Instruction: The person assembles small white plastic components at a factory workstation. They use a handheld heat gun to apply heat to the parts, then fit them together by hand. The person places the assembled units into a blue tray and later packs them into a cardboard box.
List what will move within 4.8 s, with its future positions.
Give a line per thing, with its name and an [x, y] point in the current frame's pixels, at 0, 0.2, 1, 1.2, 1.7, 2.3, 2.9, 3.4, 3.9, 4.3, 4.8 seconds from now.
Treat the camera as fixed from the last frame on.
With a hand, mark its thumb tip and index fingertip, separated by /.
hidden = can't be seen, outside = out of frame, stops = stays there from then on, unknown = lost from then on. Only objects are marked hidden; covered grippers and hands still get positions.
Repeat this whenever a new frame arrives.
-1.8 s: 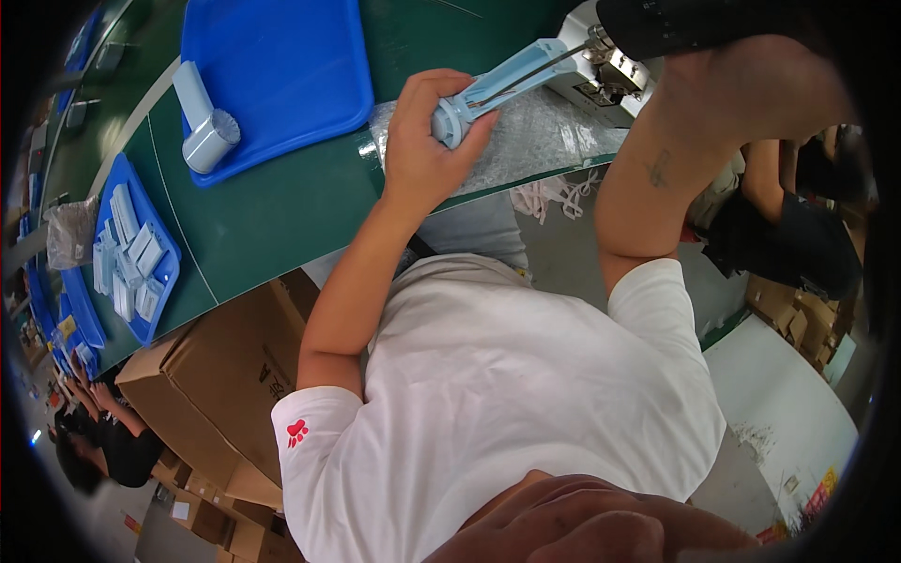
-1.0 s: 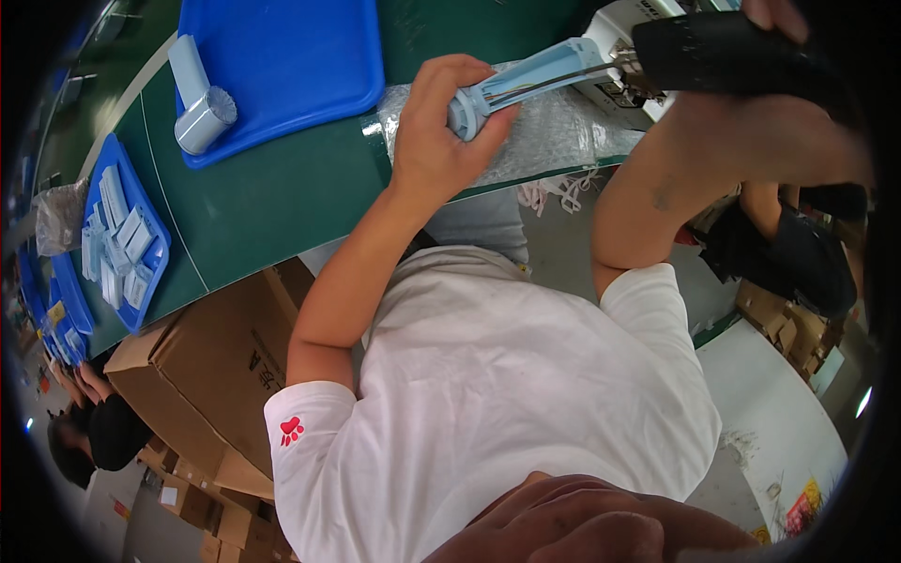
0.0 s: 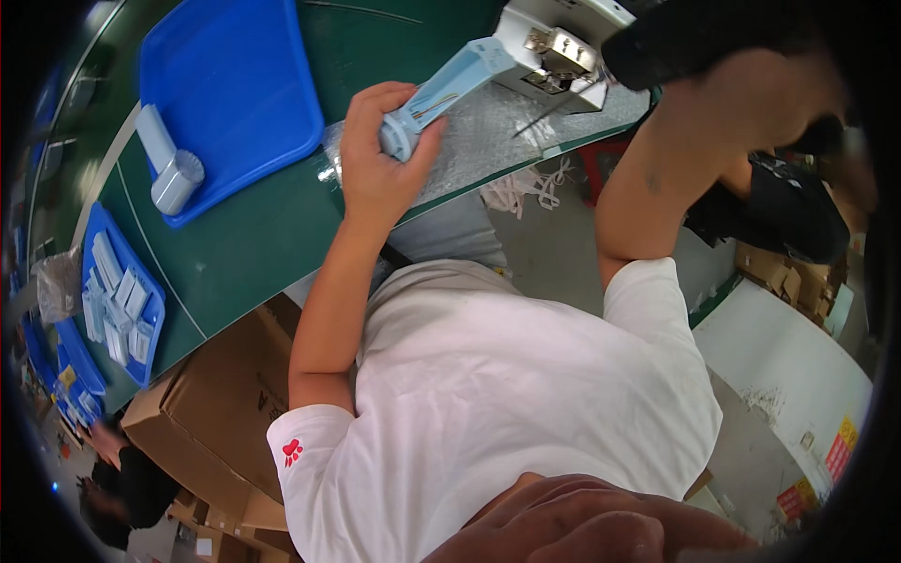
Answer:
light blue fan with handle: [436, 99] [448, 102] [458, 105] [455, 105] [443, 100] outside hidden hidden hidden hidden hidden
light blue fan with handle: [169, 166] [169, 166] [169, 166] [169, 166] [169, 166] [169, 161] [170, 156] [224, 115] [453, 107] stops
black electric screwdriver: [690, 39] [693, 36] outside [621, 12] [726, 19] [778, 67] [745, 49] [706, 34] [648, 2] outside [620, 2]
left hand: [439, 123]/[413, 97] [441, 125]/[418, 97] [447, 128]/[421, 101] [445, 130]/[419, 103] [435, 126]/[410, 92] outside [186, 165]/[161, 167] [290, 132]/[240, 114] [452, 129]/[429, 99] stops

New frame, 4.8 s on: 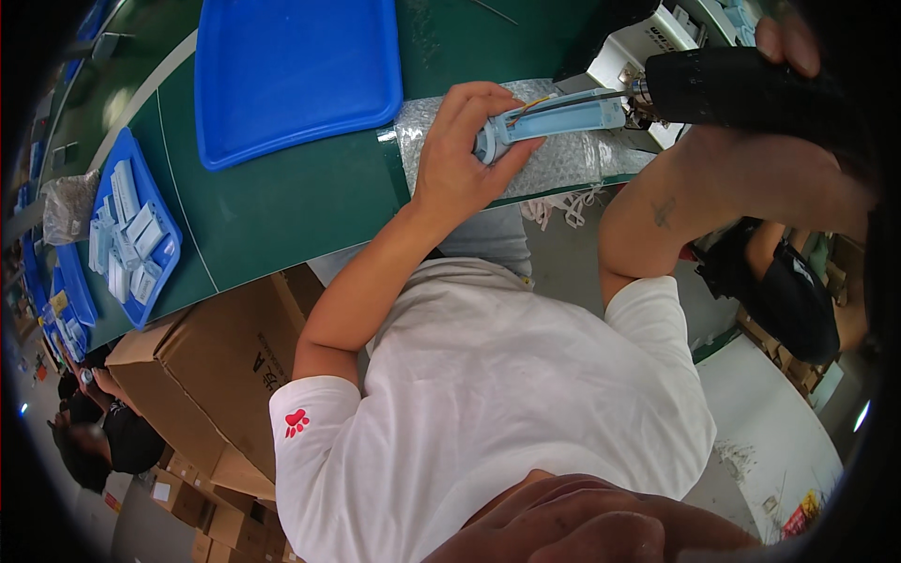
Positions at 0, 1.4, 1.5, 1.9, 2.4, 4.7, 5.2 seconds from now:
light blue fan with handle: [542, 122] [522, 114] [523, 115] [539, 121] [542, 123] [527, 123] [540, 122]
black electric screwdriver: [739, 89] hidden hidden [751, 93] [739, 94] hidden [769, 110]

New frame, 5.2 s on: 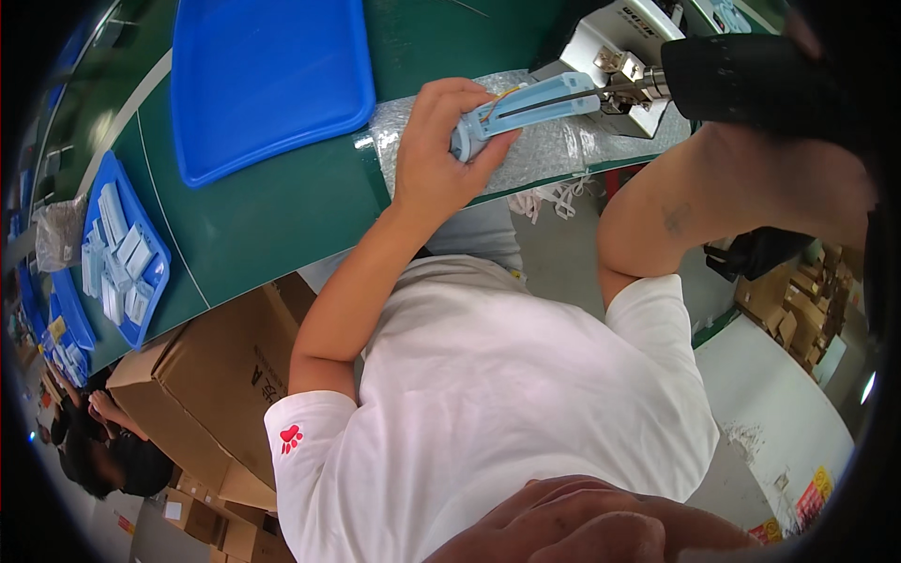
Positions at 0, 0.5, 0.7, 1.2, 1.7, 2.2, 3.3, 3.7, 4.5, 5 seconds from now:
light blue fan with handle: [517, 113] [515, 113] [515, 115] [517, 115] outside hidden hidden hidden hidden hidden
black electric screwdriver: [753, 80] [717, 64] [717, 70] [775, 54] hidden hidden hidden hidden hidden hidden
large blue plastic tray: [272, 75] [272, 75] [272, 75] [272, 75] [272, 75] [272, 75] [253, 97] [265, 102] stops
round light blue fan head: hidden hidden hidden hidden hidden hidden hidden outside [236, 47] [236, 47]
left hand: [508, 135]/[490, 101] [510, 135]/[490, 104] [511, 135]/[489, 104] [506, 128]/[486, 95] outside outside outside outside outside outside

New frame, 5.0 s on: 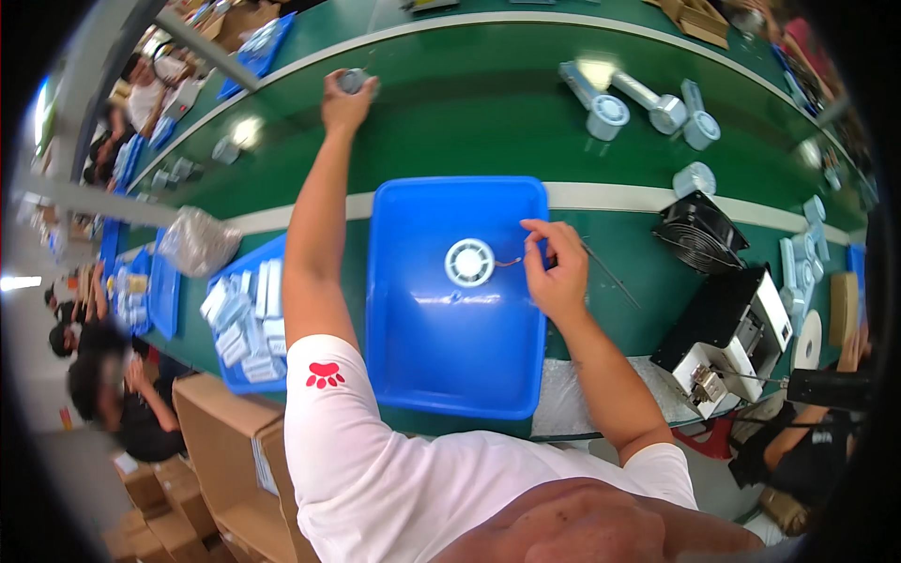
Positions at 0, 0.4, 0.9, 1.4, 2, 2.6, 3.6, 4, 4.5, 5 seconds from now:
round light blue fan head: [351, 82] [398, 258] [394, 315] [394, 315] [394, 315] [372, 251] [408, 303] [424, 300] [425, 310] [406, 289]
light blue handle shell: hidden hidden hidden [257, 235] [433, 226] [586, 274] [554, 292] [545, 289] [519, 299] [441, 245]
left hand: [374, 80]/[341, 72] [435, 257]/[408, 210] [314, 246]/[281, 231] [268, 261]/[252, 255] [428, 327]/[387, 221] [413, 256]/[358, 214] [494, 347]/[420, 238] [493, 317]/[441, 223] [477, 301]/[442, 247] [426, 290]/[398, 251]
right hand: [531, 244]/[526, 225] [538, 220]/[532, 203] [543, 215]/[540, 200] [521, 247]/[511, 224] [461, 257]/[424, 237] [522, 340]/[561, 306] [493, 369]/[502, 343] [484, 362]/[502, 327] [463, 356]/[472, 332] [445, 296]/[422, 254]

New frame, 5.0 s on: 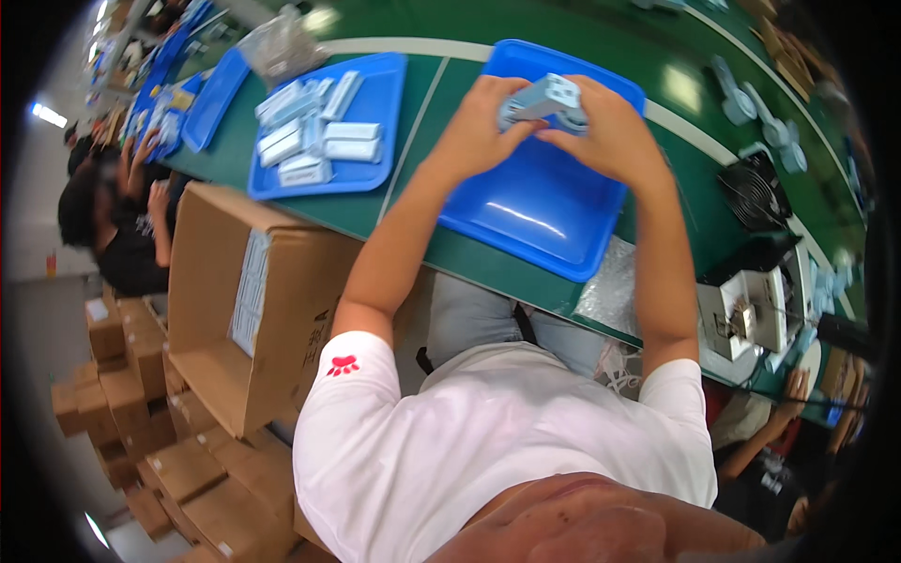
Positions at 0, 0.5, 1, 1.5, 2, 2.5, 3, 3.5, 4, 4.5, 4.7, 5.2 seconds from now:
round light blue fan head: [581, 121] [582, 121] [555, 122] [634, 86] [616, 6] [629, 15] [629, 20] [623, 26] [609, 32] [650, 43] [667, 49] [648, 41]
light blue handle shell: [555, 99] [542, 79] stops
light blue handle shell: [342, 94] [342, 94] [382, 70] [695, 28] [791, 83] [768, 89] [734, 79] [727, 77] [717, 92] [762, 107] [763, 108] [754, 113]
left hand: [532, 124]/[522, 81] [427, 92]/[412, 67] [367, 74]/[372, 57] [653, 88]/outside [619, 24]/outside [643, 48]/outside [639, 71]/outside [638, 63]/outside [641, 85]/outside [665, 78]/outside [681, 65]/[663, 3] [635, 34]/outside
right hand: [552, 130]/[550, 84] [581, 137]/[572, 94] [564, 159]/[560, 82] [622, 124]/[652, 56] [738, 101]/[772, 68] [724, 106]/[764, 50] [725, 95]/[728, 47] [722, 101]/[717, 45] [699, 112]/[713, 53] [732, 105]/[813, 81] [711, 87]/[765, 60] [690, 100]/[731, 77]

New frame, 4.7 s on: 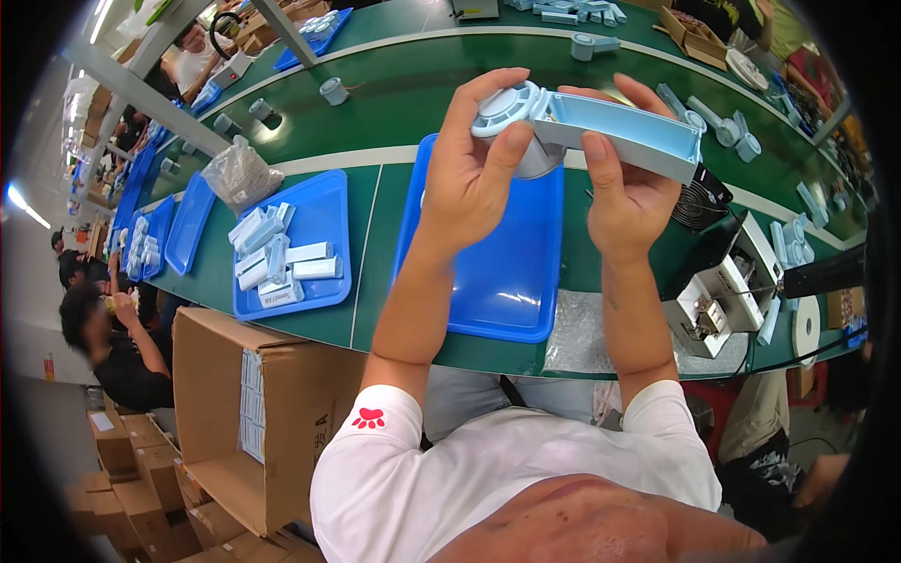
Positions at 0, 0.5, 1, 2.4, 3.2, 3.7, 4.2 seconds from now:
round light blue fan head: [518, 127] [503, 125] [504, 128] [493, 179] [508, 196] [484, 194] [484, 194]
light blue handle shell: [619, 134] [612, 144] [607, 146] [534, 145] [551, 178] [534, 177] [534, 177]
round light blue fan head: [334, 91] [334, 91] [334, 91] [334, 91] hidden hidden [260, 120]
left hand: [537, 133]/[516, 73] [493, 121]/[497, 72] [519, 149]/[510, 81] [518, 197]/[506, 141] [373, 81]/[361, 70] [251, 45]/[259, 38] [188, 160]/[215, 106]
right hand: [573, 138]/[622, 76] [557, 160]/[591, 116] [550, 158]/[587, 115] [520, 148]/[525, 122] [543, 174]/[552, 154] [336, 255]/[327, 240] [301, 250]/[289, 221]

